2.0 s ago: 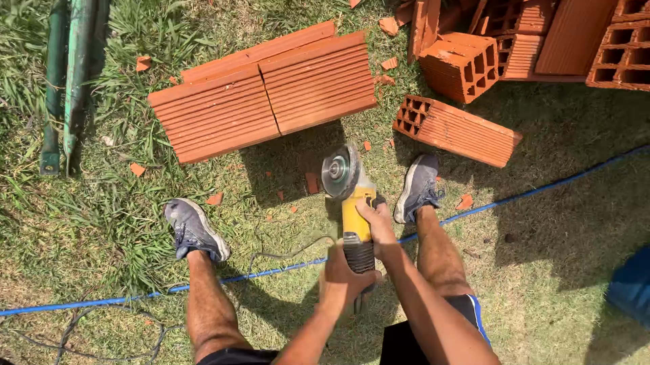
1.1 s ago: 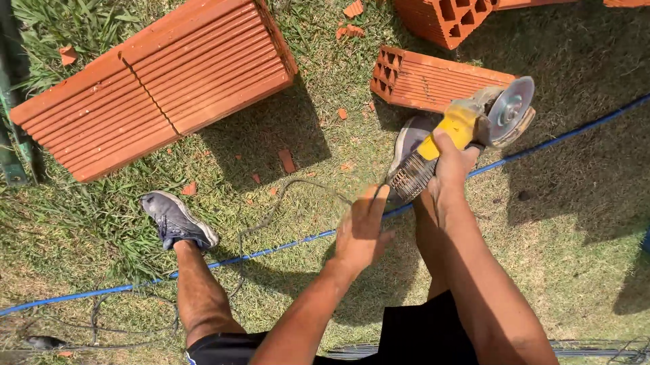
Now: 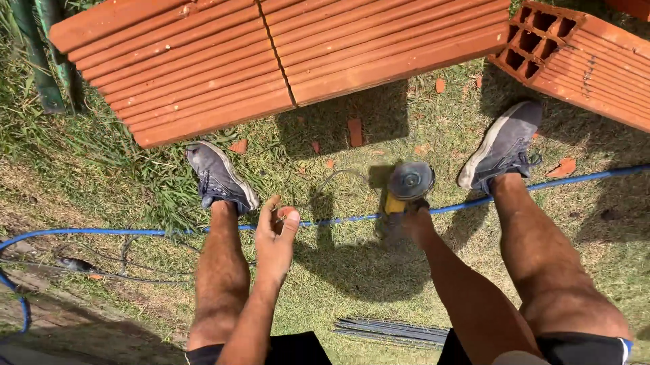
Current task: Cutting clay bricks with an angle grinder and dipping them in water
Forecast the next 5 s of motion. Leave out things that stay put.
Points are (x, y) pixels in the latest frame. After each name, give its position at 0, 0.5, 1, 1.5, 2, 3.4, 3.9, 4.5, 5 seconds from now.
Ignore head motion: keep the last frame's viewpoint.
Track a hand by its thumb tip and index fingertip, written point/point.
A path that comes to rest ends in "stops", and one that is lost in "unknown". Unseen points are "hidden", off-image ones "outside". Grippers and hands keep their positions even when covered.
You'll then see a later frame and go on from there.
scored hollow clay brick: (279, 56) (279, 56) (279, 56) (279, 56) (279, 56) (307, 16) outside outside outside
left hand: (296, 213)/(279, 196) (146, 326)/(129, 274) outside outside outside outside/(163, 36) outside outside outside
right hand: (400, 214)/(402, 202) (382, 201)/(387, 197) unknown

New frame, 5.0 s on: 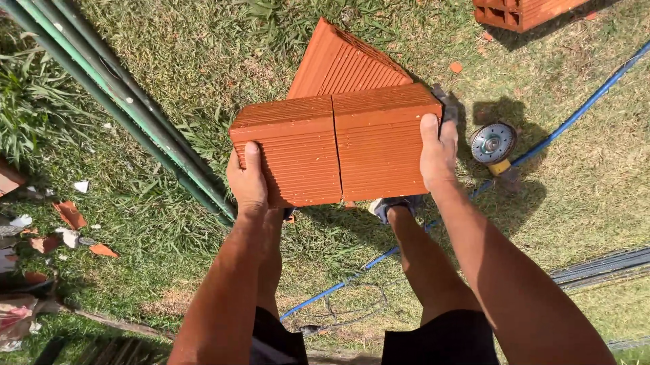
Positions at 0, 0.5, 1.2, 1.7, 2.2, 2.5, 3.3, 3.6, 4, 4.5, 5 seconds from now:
scored hollow clay brick: (336, 147) (338, 145) (347, 184) (378, 197) (384, 171) (388, 173) (380, 173) (383, 173) (394, 174) (385, 174) (380, 171)
left hand: (257, 142)/(254, 138) (255, 142)/(251, 140) (275, 176)/(258, 156) (335, 181)/(302, 158) (350, 150)/(305, 119) (357, 160)/(302, 115) (349, 158)/(309, 113) (351, 160)/(312, 116) (345, 158)/(309, 118) (346, 154)/(306, 115) (336, 154)/(280, 114)
right hand: (429, 115)/(439, 117) (427, 111)/(446, 111) (435, 164)/(434, 153) (436, 179)/(440, 179) (447, 166)/(436, 163) (448, 162)/(438, 163) (435, 166)/(430, 162) (438, 163)/(430, 159) (494, 169)/(454, 160) (459, 176)/(443, 174) (442, 181)/(434, 169)

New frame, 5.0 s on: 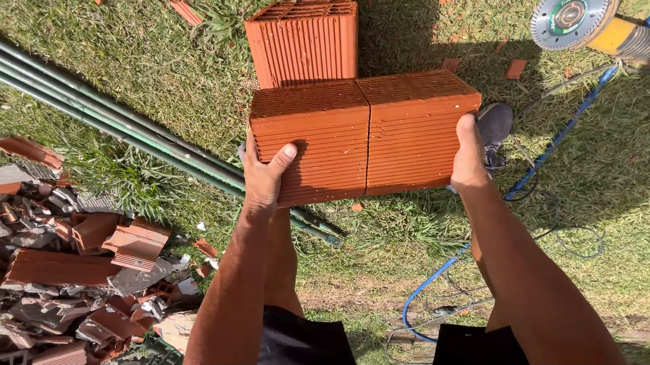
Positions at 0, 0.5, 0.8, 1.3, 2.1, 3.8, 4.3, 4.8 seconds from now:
yellow angle grinder: (601, 30) (601, 30) (601, 30) (601, 30) (601, 30) (586, 39) (504, 104) (477, 317)
scored hollow clay brick: (364, 137) (368, 131) (370, 137) (439, 307) (298, 144) (283, 156) (303, 146) (299, 174)
left hand: (293, 142)/(248, 123) (301, 148)/(260, 118) (303, 144)/(262, 114) (313, 346)/(257, 263) (282, 135)/(267, 126) (255, 167)/(247, 149) (260, 170)/(233, 160) outside/(428, 277)
right hand: (461, 114)/(459, 101) (469, 112)/(473, 102) (453, 108)/(465, 97) (559, 264)/(544, 232) (454, 87)/(445, 95) (562, 61)/(603, 38) (465, 120)/(481, 105) (472, 257)/(444, 260)

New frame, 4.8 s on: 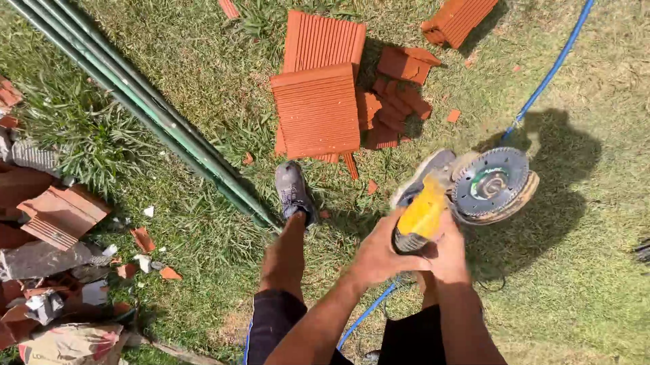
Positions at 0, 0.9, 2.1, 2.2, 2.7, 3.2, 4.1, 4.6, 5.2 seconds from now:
yellow angle grinder: (447, 203) (422, 183) (402, 176) (402, 175) (400, 171) (398, 158) (404, 176) (400, 176) (397, 154)
left hand: (429, 270)/(402, 210) (442, 254)/(412, 215) (430, 239)/(401, 218) (429, 240)/(401, 218) (429, 234)/(399, 213) (431, 223)/(399, 201) (435, 240)/(405, 218) (434, 238)/(403, 217) (431, 218)/(401, 197)
right hand: (436, 193)/(414, 202) (424, 176)/(426, 181) (409, 163)/(413, 169) (407, 161)/(411, 168) (404, 157)/(408, 166) (404, 140)/(409, 151) (407, 160)/(411, 171) (403, 162)/(407, 173) (402, 135)/(405, 149)

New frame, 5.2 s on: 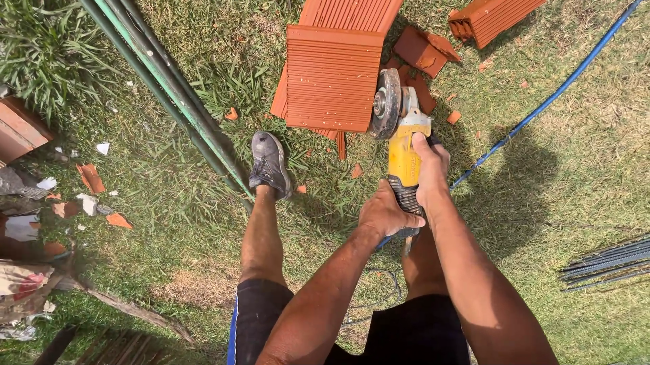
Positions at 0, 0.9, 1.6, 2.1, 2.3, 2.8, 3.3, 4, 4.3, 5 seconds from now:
yellow angle grinder: (404, 150) (410, 131) (407, 147) (419, 165) (415, 175) (401, 163) (403, 158) (386, 184) (382, 178) (381, 175)
left hand: (421, 221)/(394, 193) (435, 209)/(402, 181) (432, 221)/(397, 195) (436, 236)/(406, 206) (427, 243)/(399, 211) (417, 230)/(390, 201) (425, 230)/(394, 202) (398, 236)/(379, 209) (395, 225)/(377, 197) (392, 229)/(374, 201)
right hand: (411, 131)/(409, 145) (416, 110)/(408, 124) (409, 126)/(405, 141) (427, 141)/(421, 158) (421, 157)/(415, 168) (405, 148)/(403, 160) (405, 139)/(404, 156) (387, 177)/(389, 183) (384, 174)/(386, 175) (389, 168)/(388, 177)

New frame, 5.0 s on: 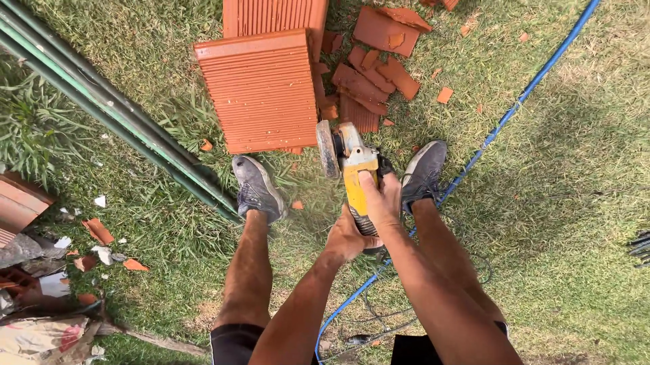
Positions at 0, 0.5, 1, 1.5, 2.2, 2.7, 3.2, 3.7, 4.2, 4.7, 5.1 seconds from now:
yellow angle grinder: (359, 182) (361, 187) (379, 164) (356, 123) (355, 125) (373, 164) (365, 170) (390, 175) (474, 144) (493, 85) (481, 93)
scored hollow clay brick: (259, 91) (259, 91) (259, 91) (259, 91) (259, 91) (259, 91) (259, 91) (259, 91) (259, 91) (244, 93) (245, 93)
left hand: (381, 244)/(357, 213) (387, 255)/(365, 226) (400, 245)/(370, 212) (398, 208)/(363, 185) (403, 209)/(367, 186) (404, 250)/(365, 215) (396, 255)/(365, 222) (379, 212)/(365, 227) (479, 240)/(436, 188) (207, 64)/(169, 56) (230, 64)/(174, 61)
right hand: (365, 173)/(369, 183) (364, 176)/(370, 183) (389, 147)/(383, 163) (346, 96)/(362, 117) (343, 101)/(360, 121) (380, 141)/(383, 160) (373, 150)/(376, 164) (362, 175)/(387, 179) (430, 153)/(456, 157) (471, 91)/(487, 88) (464, 105)/(491, 105)

